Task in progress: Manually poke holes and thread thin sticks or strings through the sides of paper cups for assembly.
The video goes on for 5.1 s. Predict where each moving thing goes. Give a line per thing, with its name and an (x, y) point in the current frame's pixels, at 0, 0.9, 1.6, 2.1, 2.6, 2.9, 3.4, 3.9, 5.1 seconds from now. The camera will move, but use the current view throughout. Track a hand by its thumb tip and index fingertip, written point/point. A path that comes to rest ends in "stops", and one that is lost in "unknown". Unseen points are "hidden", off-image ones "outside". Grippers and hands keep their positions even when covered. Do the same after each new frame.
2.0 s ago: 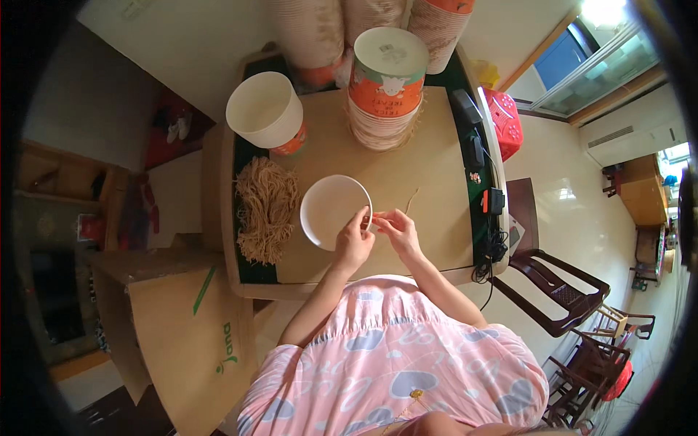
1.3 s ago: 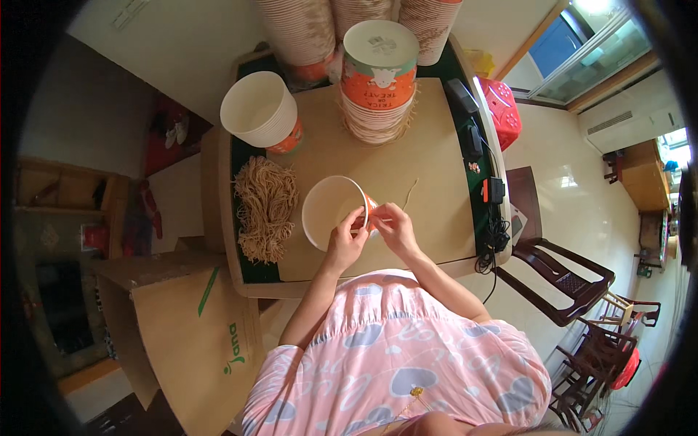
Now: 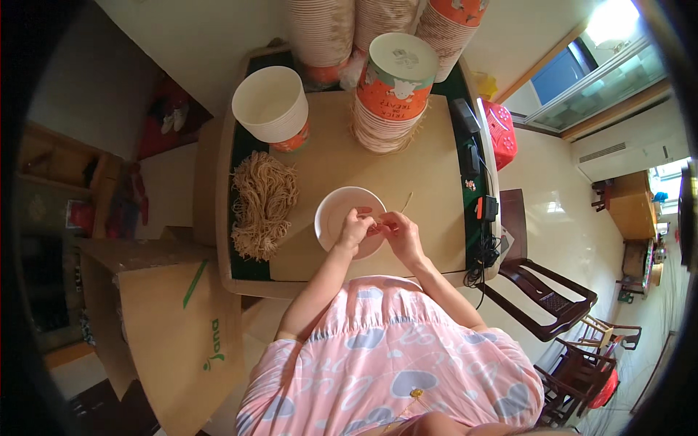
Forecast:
single piece of tan twine: (405, 206) (387, 221) (384, 223) (389, 230) (385, 229) (384, 229) (382, 227) (373, 230) (371, 232)
left hand: (370, 220)/(370, 210) (380, 220)/(381, 225) (378, 224)/(378, 225) (386, 235)/(384, 234) (381, 231)/(380, 229) (380, 229)/(378, 227) (377, 229)/(378, 230) (369, 231)/(369, 232) (365, 229)/(368, 231)
right hand: (384, 226)/(381, 218) (386, 224)/(385, 221) (387, 219)/(388, 223) (388, 226)/(388, 230) (389, 230)/(387, 227) (387, 228)/(386, 228) (385, 230)/(385, 227) (380, 233)/(380, 232) (380, 233)/(379, 231)

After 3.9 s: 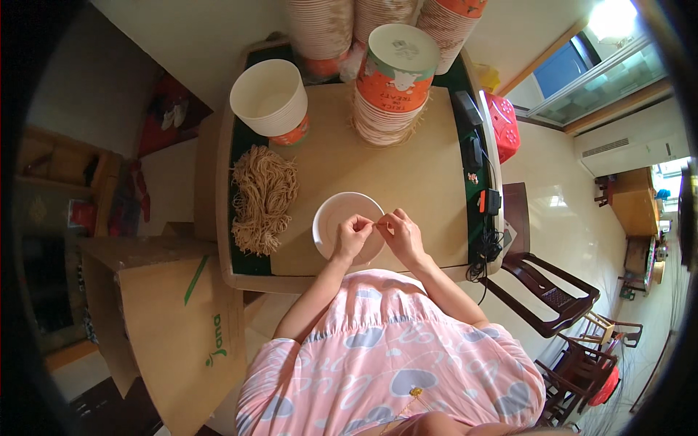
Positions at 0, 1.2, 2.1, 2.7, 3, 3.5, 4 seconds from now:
orange paper bucket cup with white interior: (349, 227) (349, 226) (344, 228) (346, 225) (371, 195) (373, 188) (371, 189)
single piece of tan twine: (374, 223) (373, 225) (380, 225) (391, 230) (377, 192) (357, 226) (375, 200)
left hand: (370, 225)/(371, 225) (367, 222)/(370, 225) (376, 229)/(378, 235) (392, 248)/(396, 249) (366, 226)/(371, 208) (347, 212)/(353, 192) (366, 225)/(368, 225)
right hand: (382, 227)/(382, 225) (382, 227)/(381, 225) (385, 229)/(386, 225) (387, 218)/(386, 214) (390, 166)/(389, 159) (368, 246)/(364, 244) (424, 212)/(421, 207)

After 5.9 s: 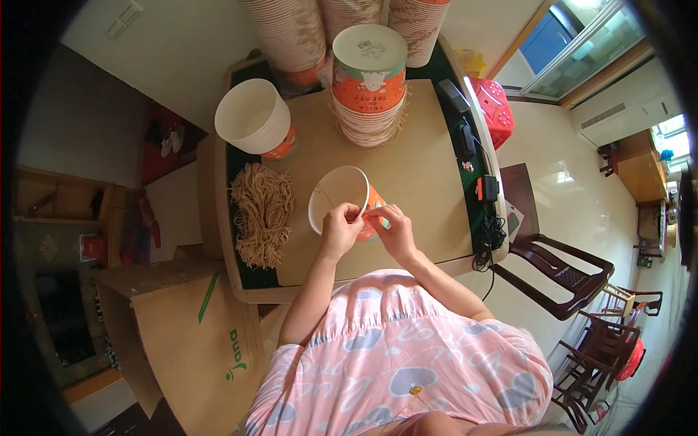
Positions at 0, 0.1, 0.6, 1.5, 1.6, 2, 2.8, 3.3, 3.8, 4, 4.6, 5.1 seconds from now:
orange paper bucket cup with white interior: (345, 201) (345, 199) (347, 200) (350, 200) (350, 200) (352, 201) (354, 209) (361, 218) (357, 227) stops
single piece of tan twine: (332, 203) (332, 201) (334, 202) (338, 203) (338, 203) (340, 203) (342, 213) (398, 217) (392, 224) (392, 221) (379, 232) (380, 233)
left hand: (361, 218)/(360, 214) (363, 215)/(362, 211) (366, 214)/(368, 206) (374, 215)/(375, 208) (374, 215)/(375, 208) (373, 216)/(375, 207) (379, 212)/(382, 212) (392, 218)/(392, 218) (379, 220)/(378, 220) (381, 222)/(380, 222) (376, 232)/(374, 233) (379, 234)/(378, 237)
right hand: (374, 219)/(373, 214) (376, 218)/(374, 215) (376, 215)/(381, 208) (382, 213)/(385, 203) (383, 214)/(385, 204) (384, 213)/(384, 208) (391, 215)/(392, 209) (402, 216)/(401, 214) (402, 220)/(398, 214) (399, 219)/(398, 212) (390, 239)/(387, 230) (386, 238)/(386, 233)

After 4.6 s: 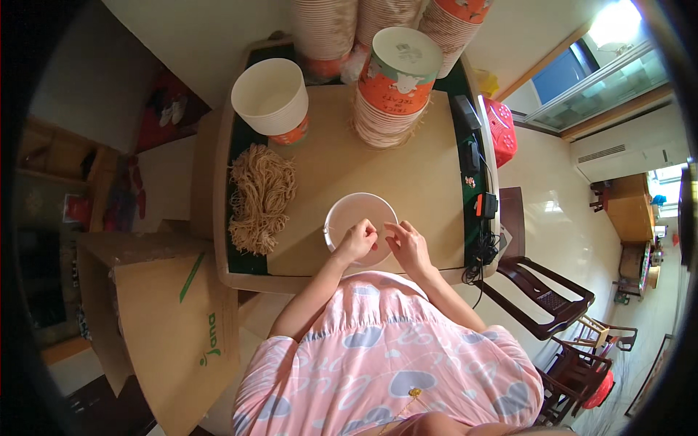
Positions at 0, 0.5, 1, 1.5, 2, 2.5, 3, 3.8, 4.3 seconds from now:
single piece of tan twine: (378, 233) (380, 234) (389, 231) (392, 237) (393, 240) (389, 238) (392, 237) (395, 234) (348, 242)
left hand: (375, 232)/(373, 234) (378, 235)/(377, 238) (391, 218)/(389, 225) (392, 232)/(388, 242) (394, 233)/(391, 241) (388, 233)/(386, 242) (392, 234)/(393, 236) stops
right hand: (389, 241)/(388, 232) (386, 239)/(387, 235) (392, 243)/(393, 238) (393, 243)/(395, 241) (394, 247)/(397, 244) (393, 245)/(394, 242) (394, 242)/(397, 239) (398, 232)/(397, 234) (396, 237)/(394, 232)

